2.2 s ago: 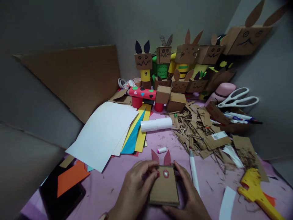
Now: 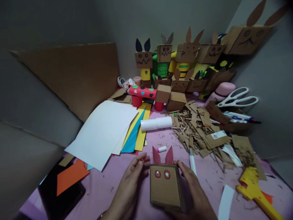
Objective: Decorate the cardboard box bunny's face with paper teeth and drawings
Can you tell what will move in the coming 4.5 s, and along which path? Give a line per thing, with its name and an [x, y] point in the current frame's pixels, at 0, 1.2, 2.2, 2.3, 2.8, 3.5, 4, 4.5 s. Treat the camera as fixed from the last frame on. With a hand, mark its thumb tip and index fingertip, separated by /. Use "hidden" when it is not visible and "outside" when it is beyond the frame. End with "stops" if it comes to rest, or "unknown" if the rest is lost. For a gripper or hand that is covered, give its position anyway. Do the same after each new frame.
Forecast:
cardboard box bunny head with pink ears: [165, 186] [165, 180] [164, 183] stops
left hand: [144, 160]/[148, 155] [142, 163]/[153, 152] [152, 170]/[156, 173] [153, 171]/[157, 175] [152, 171]/[154, 177] [155, 169]/[155, 176] stops
right hand: [170, 198]/[179, 166] [169, 195]/[179, 159] [164, 199]/[178, 162] stops

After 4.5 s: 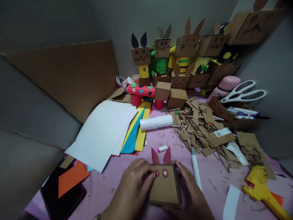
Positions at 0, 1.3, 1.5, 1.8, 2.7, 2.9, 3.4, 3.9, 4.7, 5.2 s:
cardboard box bunny head with pink ears: [164, 185] [165, 184] [165, 185] [165, 184] [165, 184] [164, 184] [165, 186] [164, 189] [165, 185] [170, 173]
small pearl eye bead: [157, 174] [156, 173] [157, 173] [157, 173] [156, 172] [155, 173] [155, 175] [156, 178] [161, 172] [164, 167]
left hand: [154, 172]/[157, 178] [148, 182]/[159, 175] [149, 182]/[156, 174] [153, 169]/[149, 157] [156, 167]/[152, 155] [156, 167]/[151, 154] [157, 167]/[151, 153] [165, 171]/[152, 153] [158, 167]/[149, 149] [172, 173]/[157, 140]
right hand: [164, 200]/[177, 163] [164, 199]/[178, 163] [165, 199]/[178, 163] [164, 200]/[177, 163] [164, 201]/[177, 162] [164, 201]/[177, 163] [164, 206]/[179, 164] [166, 208]/[180, 166] [163, 203]/[182, 163] [188, 183]/[192, 147]

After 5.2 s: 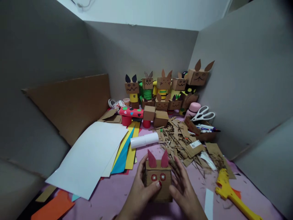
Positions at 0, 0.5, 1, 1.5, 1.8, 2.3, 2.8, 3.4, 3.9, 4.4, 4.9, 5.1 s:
cardboard box bunny head with pink ears: [158, 182] [160, 176] [157, 177] [159, 178] [163, 177] [166, 177] [167, 177] [162, 179] [160, 180] stops
small pearl eye bead: [154, 178] [157, 175] [154, 176] [156, 175] [157, 175] [160, 174] [162, 173] [158, 176] [154, 179] [153, 180] [155, 181] [155, 181]
left hand: [159, 179]/[148, 155] [163, 173]/[149, 153] [157, 172]/[148, 156] [153, 173]/[142, 157] [150, 180]/[160, 177] [156, 185]/[161, 186] [141, 177]/[143, 174] [159, 172]/[151, 161] [159, 174]/[148, 161] [158, 175]/[150, 162] [160, 178]/[150, 163] [161, 178]/[150, 162]
right hand: [172, 187]/[175, 158] [165, 171]/[169, 153] [161, 176]/[169, 155] [163, 175]/[173, 157] [166, 177]/[179, 157] [170, 175]/[182, 156] [177, 171]/[179, 157] [171, 177]/[173, 161] [168, 179]/[171, 161] [167, 180]/[171, 161] [168, 178]/[173, 161] [167, 178]/[174, 161]

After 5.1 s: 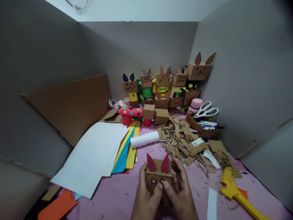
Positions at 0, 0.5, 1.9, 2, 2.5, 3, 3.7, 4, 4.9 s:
cardboard box bunny head with pink ears: [159, 182] [160, 181] [164, 179] [164, 178] [164, 178] [162, 181] [161, 179] [164, 168] [152, 171]
small pearl eye bead: [154, 182] hidden [158, 173] [160, 172] [160, 171] [160, 169] [160, 167] [161, 166] hidden
left hand: [159, 178]/[150, 162] [151, 182]/[154, 173] [145, 187]/[152, 189] [139, 183]/[142, 181] [130, 168]/[127, 167] [155, 174]/[150, 160] [156, 173]/[150, 157] [165, 175]/[151, 149] [149, 167]/[150, 153]
right hand: [166, 179]/[173, 160] [167, 176]/[174, 160] [172, 171]/[178, 159] [173, 171]/[177, 158] [174, 170]/[175, 158] [170, 174]/[171, 159] [174, 175]/[171, 159] [179, 164]/[175, 151] [164, 173]/[161, 156]

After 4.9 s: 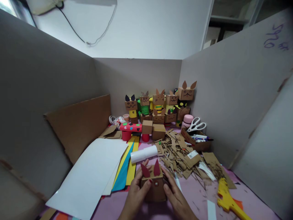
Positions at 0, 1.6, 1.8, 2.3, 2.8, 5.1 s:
cardboard box bunny head with pink ears: [153, 184] [153, 191] [153, 193] [153, 192] [161, 180] [145, 170]
small pearl eye bead: hidden hidden hidden hidden [158, 176] [141, 167]
right hand: [165, 185]/[161, 169] [163, 196]/[160, 172] [162, 198]/[159, 173] [163, 196]/[161, 172] [171, 181]/[168, 164] unknown

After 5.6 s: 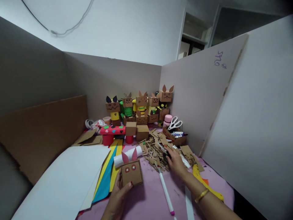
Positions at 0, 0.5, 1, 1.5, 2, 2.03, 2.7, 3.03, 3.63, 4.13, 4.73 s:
cardboard box bunny head with pink ears: [131, 174] [150, 189] [152, 210] [152, 210] [152, 210] [152, 210] [152, 210] [152, 210] [152, 210] [152, 210] [134, 180]
white marker with pink end: [166, 192] [166, 194] [165, 178] [156, 171] [154, 171] [154, 171] [152, 171] [152, 172] [150, 175] [157, 170] [163, 174]
white and pink marker cap: hidden hidden [137, 177] [135, 173] [138, 176] [139, 176] [139, 182] [141, 182] [140, 182] [146, 162] [153, 163]
small pearl eye bead: [128, 170] [146, 192] hidden hidden hidden hidden hidden hidden hidden hidden hidden
left hand: [131, 179]/[124, 167] [150, 208]/[140, 172] [136, 217]/[138, 193] [137, 175]/[140, 173] [138, 178]/[141, 176] [137, 178]/[141, 176] [138, 178]/[135, 191] [140, 178]/[141, 189] [138, 177]/[140, 182] outside/[142, 184] [137, 189]/[128, 168]
right hand: [164, 156]/[163, 150] [166, 191]/[168, 191] [163, 176]/[161, 179] [159, 177]/[153, 172] [157, 180]/[152, 176] [157, 180]/[151, 176] [159, 182]/[152, 180] [159, 184]/[151, 181] [153, 185]/[147, 185] [161, 176]/[155, 168] [163, 173]/[158, 166]

